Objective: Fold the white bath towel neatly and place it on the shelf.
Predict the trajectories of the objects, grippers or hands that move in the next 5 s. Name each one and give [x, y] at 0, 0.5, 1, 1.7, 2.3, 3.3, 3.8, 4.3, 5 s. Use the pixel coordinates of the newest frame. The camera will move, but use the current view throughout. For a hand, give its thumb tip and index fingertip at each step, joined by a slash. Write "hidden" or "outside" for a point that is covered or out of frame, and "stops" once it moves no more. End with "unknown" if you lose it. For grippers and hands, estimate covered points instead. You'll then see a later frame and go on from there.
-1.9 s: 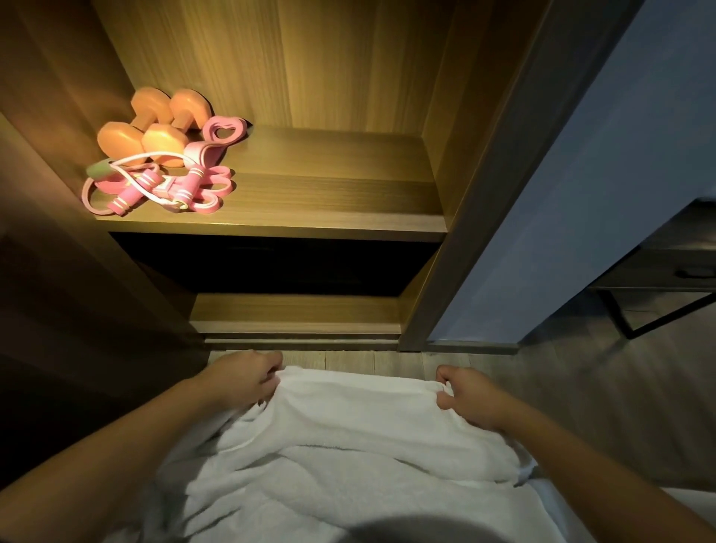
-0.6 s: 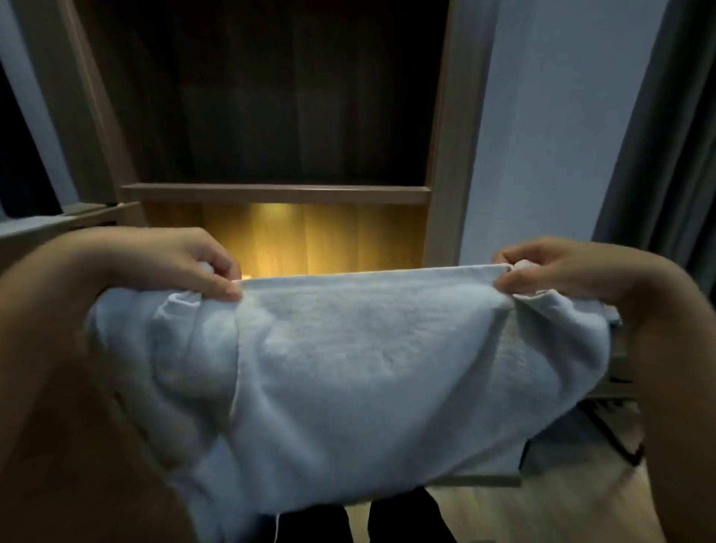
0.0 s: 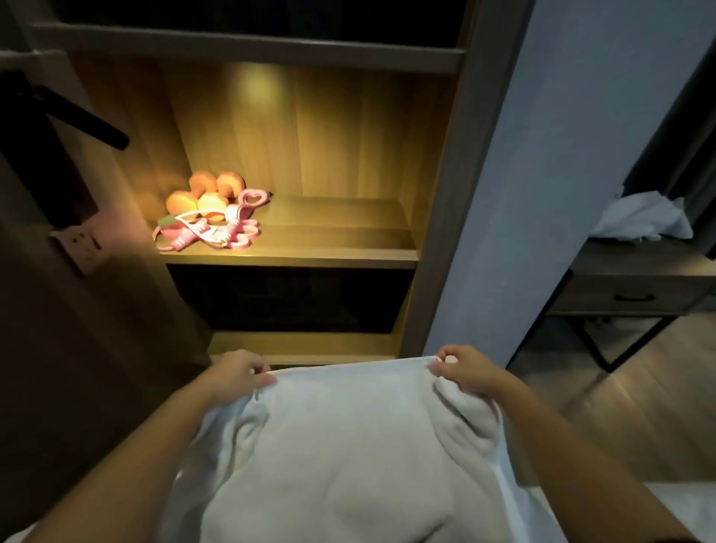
white bath towel: [352, 453] [356, 452] [354, 445] [361, 421] [351, 426] [356, 364] [368, 325] [363, 407] [359, 439]
left hand: [276, 378]/[266, 391] [222, 382]/[221, 392] [277, 377]/[284, 394] [323, 370]/[320, 375] [317, 363]/[318, 375] [312, 303]/[294, 313] [310, 272]/[269, 276] [315, 314]/[296, 324] [315, 364]/[305, 381]

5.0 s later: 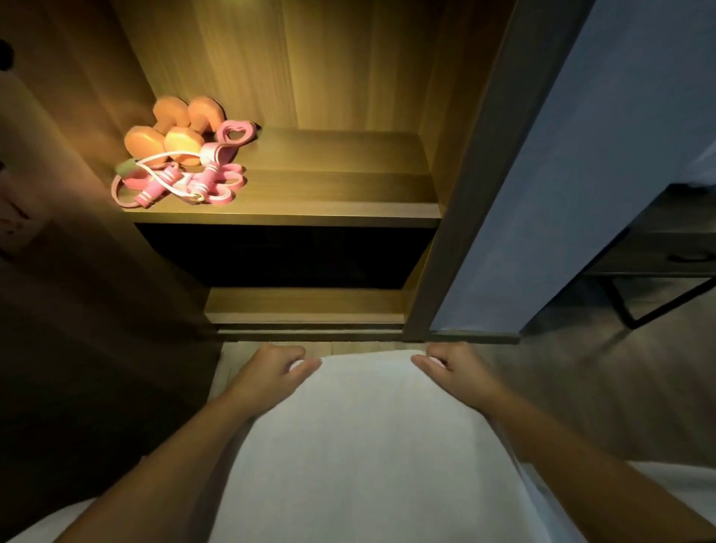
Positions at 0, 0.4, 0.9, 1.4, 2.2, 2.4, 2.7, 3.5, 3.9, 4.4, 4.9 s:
white bath towel: [369, 448] [369, 435] [352, 445] [322, 445] [364, 447] [370, 442] [367, 438] [351, 458] [335, 459] [313, 469] [288, 453]
left hand: [316, 358]/[304, 376] [312, 341]/[301, 375] [286, 351]/[293, 372] [241, 344]/[235, 375] [378, 352]/[364, 365] [381, 347]/[372, 362] [380, 344]/[372, 357] [294, 353]/[302, 352] [261, 385]/[271, 404] [240, 435]/[226, 444] [226, 415]/[233, 436]
right hand: [413, 355]/[422, 373] [402, 334]/[407, 362] [355, 341]/[362, 359] [317, 349]/[320, 361] [425, 340]/[422, 353] [431, 339]/[431, 352] [418, 334]/[424, 357] [352, 363]/[349, 351] [305, 363]/[313, 348] [257, 386]/[277, 367] [240, 364]/[236, 349]

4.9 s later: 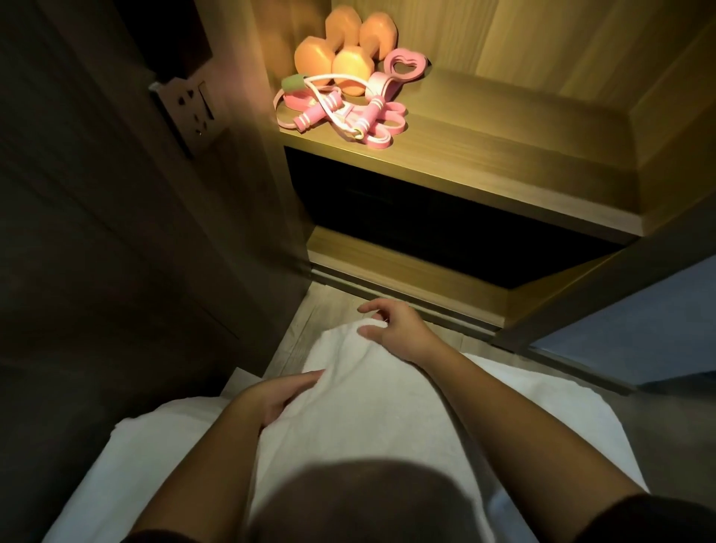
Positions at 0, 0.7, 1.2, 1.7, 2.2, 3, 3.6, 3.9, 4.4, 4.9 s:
white bath towel: [386, 437] [395, 474] [463, 497] [493, 521] [489, 494] [485, 514] outside [486, 536] outside outside
left hand: [336, 375]/[330, 391] [254, 419]/[256, 386] [237, 495]/[216, 498] [183, 443]/[194, 432] [205, 419]/[217, 407] [289, 513]/[303, 451] outside/[532, 477] [526, 532]/[523, 460] [528, 531]/[523, 454] [534, 533]/[577, 488]
right hand: [358, 328]/[357, 310] [361, 383]/[360, 352] outside/[293, 485] [344, 469]/[336, 442] [360, 448]/[345, 428] [350, 504]/[338, 453] [570, 494]/[583, 452] outside [579, 509]/[559, 503] [608, 524]/[586, 527]

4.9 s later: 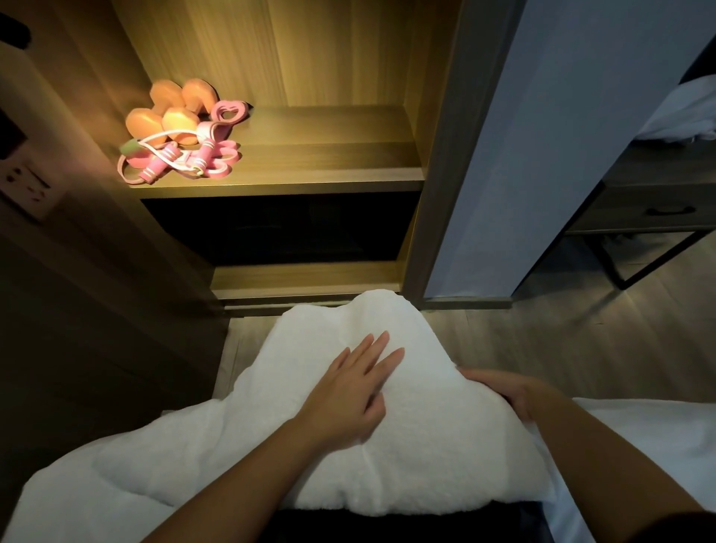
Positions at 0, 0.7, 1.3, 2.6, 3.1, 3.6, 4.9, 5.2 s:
white bath towel: [380, 425] [388, 409] [314, 409] [317, 412] [354, 387] [366, 393] [353, 383] [351, 371]
left hand: [385, 386]/[399, 343] [422, 352]/[431, 332] [283, 277]/[316, 309] [260, 371]/[259, 378] [307, 315]/[305, 321] [288, 340]/[262, 319] [280, 318]/[277, 306] [260, 313]/[266, 287]
right hand: [457, 373]/[454, 387] [499, 306]/[472, 308] [334, 298]/[292, 328] [327, 302]/[346, 311] [421, 330]/[434, 310] [388, 309]/[394, 269] [361, 296]/[373, 270] [365, 280]/[360, 279]

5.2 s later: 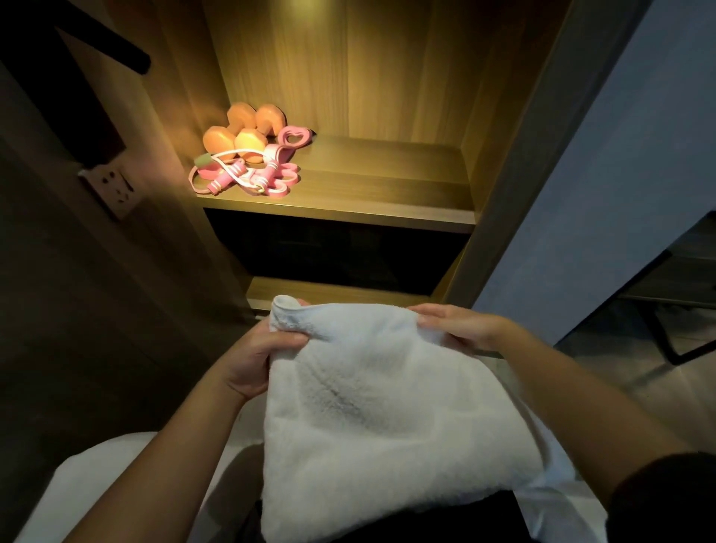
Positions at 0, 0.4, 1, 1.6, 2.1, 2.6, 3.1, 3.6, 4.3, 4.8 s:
white bath towel: [386, 414] [387, 417] [403, 414] [400, 420] [397, 410] [404, 442] [389, 473] [392, 429] [400, 427] [396, 373]
left hand: [307, 341]/[316, 316] [308, 342]/[322, 313] [313, 343]/[318, 323] [314, 359]/[308, 362] [309, 340]/[301, 344] [318, 368]/[312, 384] [313, 375]/[310, 356] [293, 317]/[294, 306] [325, 335]/[316, 350] [315, 273]/[319, 272]
right hand: [411, 321]/[402, 316] [366, 349]/[351, 336] [471, 347]/[462, 339] [455, 347]/[450, 353] [446, 332]/[447, 338] [452, 373]/[453, 374] [469, 424]/[466, 389] [475, 335]/[472, 325] [451, 355]/[458, 360] [468, 294]/[460, 284]

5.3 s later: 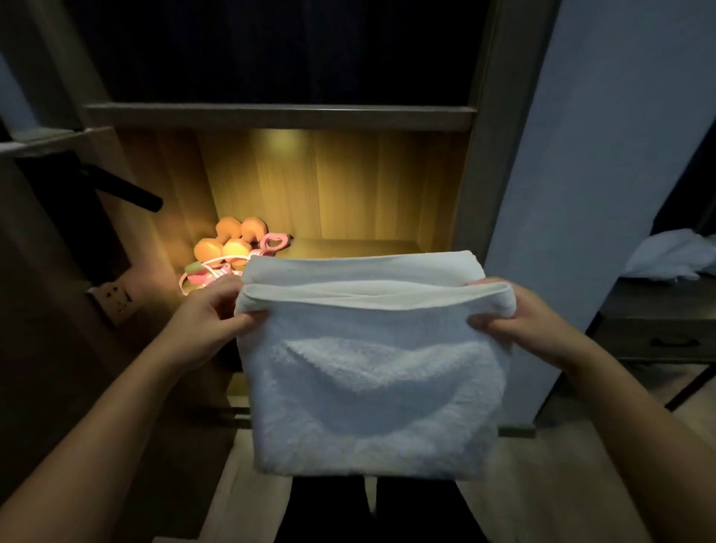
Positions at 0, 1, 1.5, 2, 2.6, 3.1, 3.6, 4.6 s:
white bath towel: [375, 369] [389, 539] outside outside outside outside [378, 532] [386, 318]
left hand: [267, 316]/[271, 294] outside/[314, 495] outside/[339, 491] outside/[324, 539] outside outside/[317, 534] outside/[317, 522] [322, 227]/[301, 225]
right hand: [469, 319]/[461, 291] [472, 540]/[427, 470] outside/[430, 531] outside outside outside [408, 528]/[421, 517] [457, 210]/[481, 218]

